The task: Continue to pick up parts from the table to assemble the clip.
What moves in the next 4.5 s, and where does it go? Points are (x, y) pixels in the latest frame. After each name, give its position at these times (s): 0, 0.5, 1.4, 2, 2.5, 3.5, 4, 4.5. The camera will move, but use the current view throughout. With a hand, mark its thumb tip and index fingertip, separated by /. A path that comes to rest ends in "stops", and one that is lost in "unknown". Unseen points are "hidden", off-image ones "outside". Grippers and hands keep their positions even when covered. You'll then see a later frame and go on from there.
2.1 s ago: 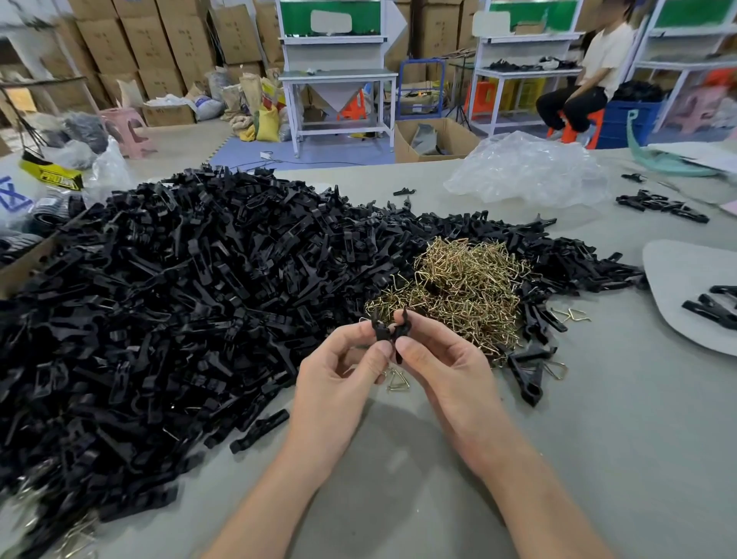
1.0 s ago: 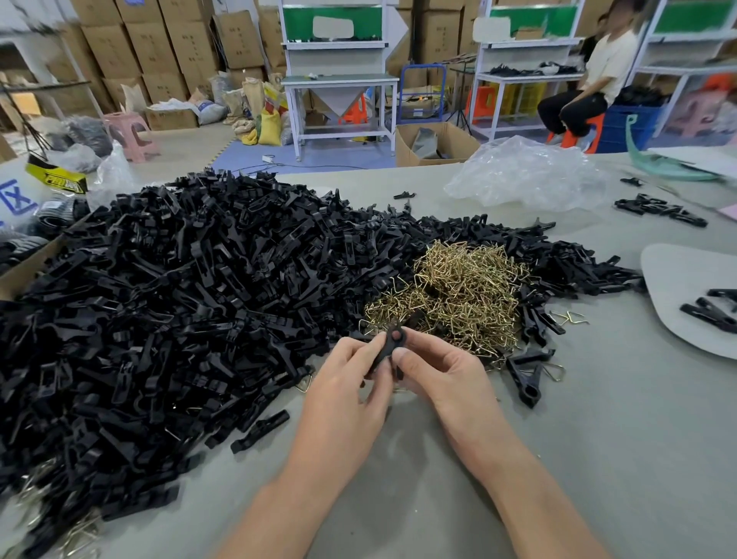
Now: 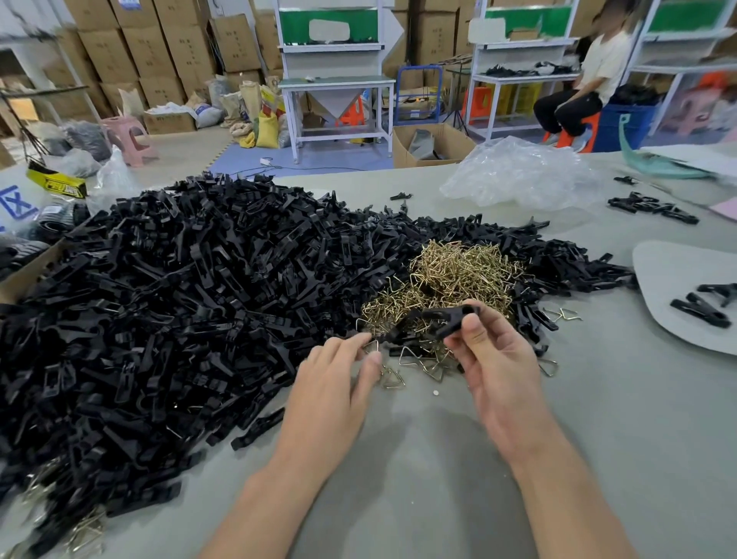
black plastic clip: (451, 318) (436, 323) (418, 327) (400, 337) (392, 342) (389, 346) (379, 352) (370, 351)
gold wire spring: hidden hidden (379, 339) (387, 346) (382, 353) (383, 353) hidden hidden
left hand: (379, 357)/(371, 332) (383, 365)/(386, 354) (366, 337)/(379, 320) (379, 341)/(385, 344) (376, 344)/(382, 347) (382, 346)/(381, 363) (367, 356)/(387, 364) (392, 347)/(384, 363)
right hand: (464, 321)/(458, 305) (449, 322)/(436, 305) (433, 323)/(417, 308) (411, 333)/(400, 313) (401, 342)/(390, 323) (403, 342)/(388, 324) (388, 357)/(375, 337) (384, 367)/(370, 342)

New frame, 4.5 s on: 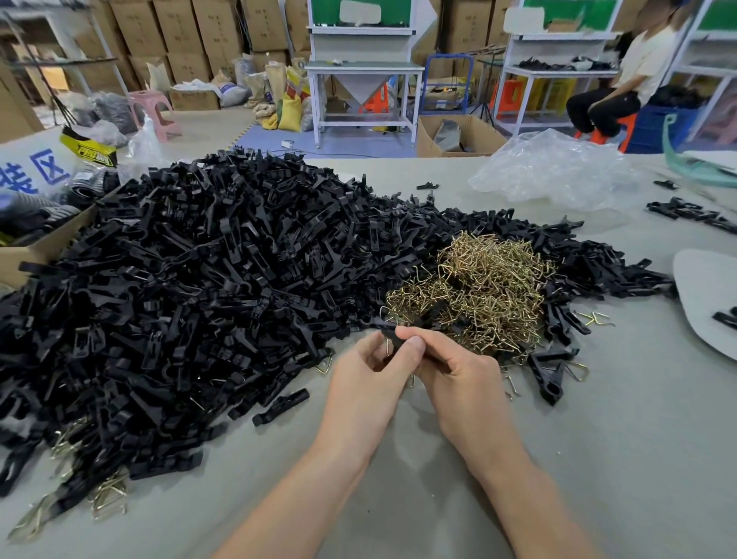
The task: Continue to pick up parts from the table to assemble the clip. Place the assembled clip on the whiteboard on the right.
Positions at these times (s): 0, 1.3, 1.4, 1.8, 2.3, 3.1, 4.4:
black plastic clip: (397, 339) (404, 338) (421, 332) (436, 329) (487, 344) outside outside
gold wire spring: hidden hidden (405, 337) (422, 334) (452, 347) hidden hidden
left hand: (422, 336)/(410, 352) (424, 342)/(382, 303) (429, 347)/(393, 304) (437, 356)/(415, 329) (471, 373)/(447, 353) outside (354, 334)/(354, 313)
right hand: (408, 356)/(398, 330) (419, 349)/(405, 325) (426, 338)/(420, 314) (448, 329)/(437, 300) (475, 334)/(467, 305) outside (411, 327)/(403, 294)

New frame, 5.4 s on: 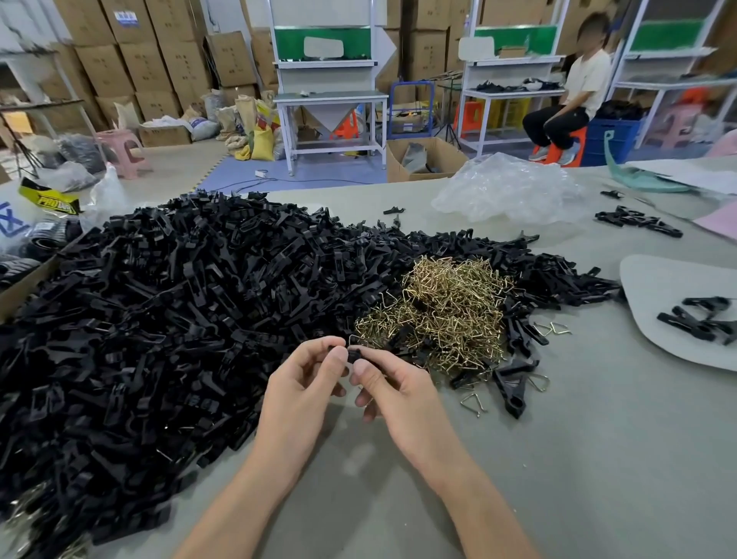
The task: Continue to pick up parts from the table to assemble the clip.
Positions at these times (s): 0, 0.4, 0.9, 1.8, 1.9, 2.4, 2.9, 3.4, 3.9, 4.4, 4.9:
black plastic clip half: (352, 355) (332, 366) (344, 361) (368, 364) (368, 364) (371, 364) (377, 376) (405, 349) (427, 335) (428, 328) (393, 349)
black plastic clip half: hidden (389, 349) (384, 340) (382, 363) (382, 364) (380, 365) (384, 379) (406, 357) (429, 344) (433, 336) (394, 360)
left hand: (341, 352)/(347, 344) (319, 343)/(326, 329) (338, 349)/(350, 330) (367, 375)/(374, 349) (368, 376)/(374, 348) (368, 377)/(379, 358) (388, 399)/(386, 358) (353, 359)/(348, 322) (345, 353)/(353, 337) (355, 349)/(367, 341) (365, 355)/(372, 353)
right hand: (358, 361)/(344, 346) (401, 342)/(381, 320) (383, 345)/(376, 333) (380, 373)/(368, 360) (379, 373)/(368, 358) (375, 376)/(362, 358) (380, 386)/(385, 347) (403, 361)/(407, 342) (436, 345)/(427, 330) (436, 343)/(419, 329) (397, 363)/(394, 340)

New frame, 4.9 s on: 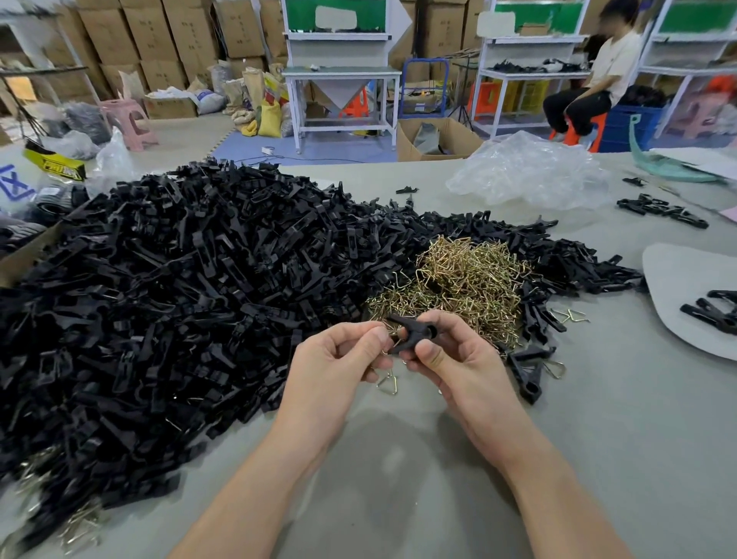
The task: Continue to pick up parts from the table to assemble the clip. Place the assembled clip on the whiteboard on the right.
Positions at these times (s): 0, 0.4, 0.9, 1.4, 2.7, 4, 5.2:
black plastic clip half: (411, 327) (409, 335) (400, 342) (382, 347) (388, 347) (562, 337) outside
black plastic clip half: (411, 339) (409, 347) (400, 352) (385, 358) (389, 359) (586, 350) outside
gold wire spring: (393, 337) (389, 345) (388, 349) hidden hidden (497, 344) hidden
left hand: (380, 333)/(387, 331) (378, 331)/(383, 334) (380, 340)/(384, 344) (411, 354)/(404, 343) (409, 357)/(362, 306) (511, 364)/(495, 347) (381, 379)/(392, 339)
right hand: (414, 342)/(412, 319) (409, 349)/(409, 324) (399, 356)/(403, 334) (400, 369)/(388, 347) (395, 370)/(388, 345) (520, 331)/(506, 309) (408, 329)/(395, 302)

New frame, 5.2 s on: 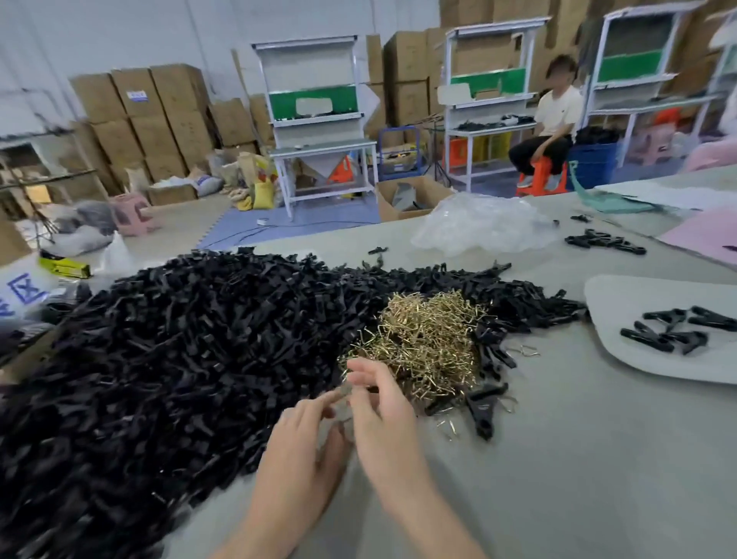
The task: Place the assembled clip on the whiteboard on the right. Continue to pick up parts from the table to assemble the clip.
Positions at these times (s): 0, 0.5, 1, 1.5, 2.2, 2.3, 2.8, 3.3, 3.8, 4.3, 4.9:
black plastic clip half: hidden hidden (290, 397) (334, 381) (359, 411) (363, 406) (365, 401) (355, 402) stops
black plastic clip half: hidden hidden hidden hidden hidden (328, 383) (321, 386) (329, 393) (318, 404) (333, 396) (342, 397)
left hand: (340, 434)/(346, 395) (302, 406)/(295, 397) (291, 392)/(280, 398) (319, 398)/(319, 388) (338, 395)/(333, 376) (336, 386)/(328, 373) (328, 385)/(328, 374) (333, 406)/(337, 387) (312, 395)/(327, 398) (334, 411)/(342, 384) (341, 414)/(342, 389)
right hand: (354, 384)/(338, 362) (356, 390)/(340, 378) (355, 392)/(338, 382) (342, 383)/(335, 385) (352, 401)/(341, 395) (359, 395)/(343, 393) (363, 396)/(352, 385) (355, 398)/(343, 388) (355, 400)/(346, 389) (357, 401)/(352, 379) (355, 404)/(349, 382)

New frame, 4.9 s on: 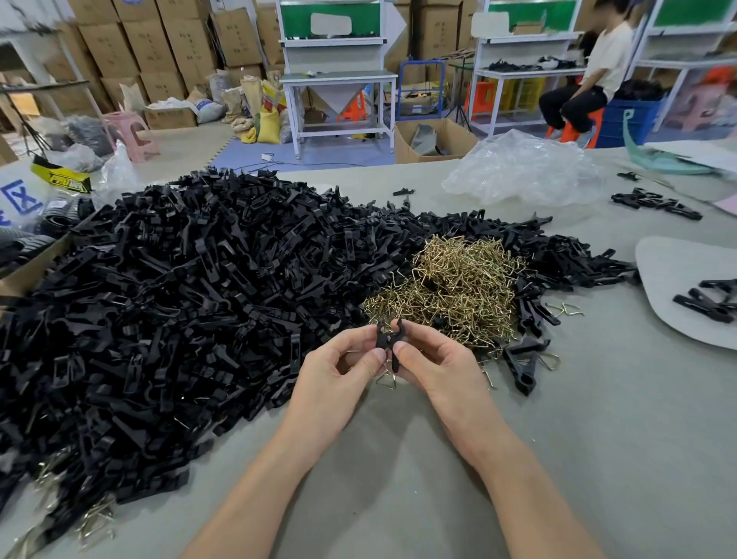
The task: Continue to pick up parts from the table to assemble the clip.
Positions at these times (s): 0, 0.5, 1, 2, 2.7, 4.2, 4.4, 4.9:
black plastic clip half: (396, 343) (390, 347) (388, 352) (446, 319) (426, 324) (400, 346) stops
black plastic clip half: (382, 338) (381, 341) (385, 342) (445, 310) (425, 314) (399, 335) stops
gold wire spring: hidden hidden hidden hidden (390, 323) (389, 344) (390, 343) hidden
left hand: (381, 355)/(383, 330) (379, 354)/(384, 331) (392, 369)/(390, 323) (399, 352)/(396, 338) (382, 321)/(391, 312) (390, 338)/(391, 349) (384, 331)/(393, 343) (429, 360)/(422, 343)
right hand: (395, 347)/(390, 323) (390, 349)/(388, 320) (389, 353)/(391, 332) (451, 317)/(455, 307) (435, 329)/(434, 308) (405, 347)/(408, 328) (404, 346)/(410, 327) (412, 345)/(385, 315)

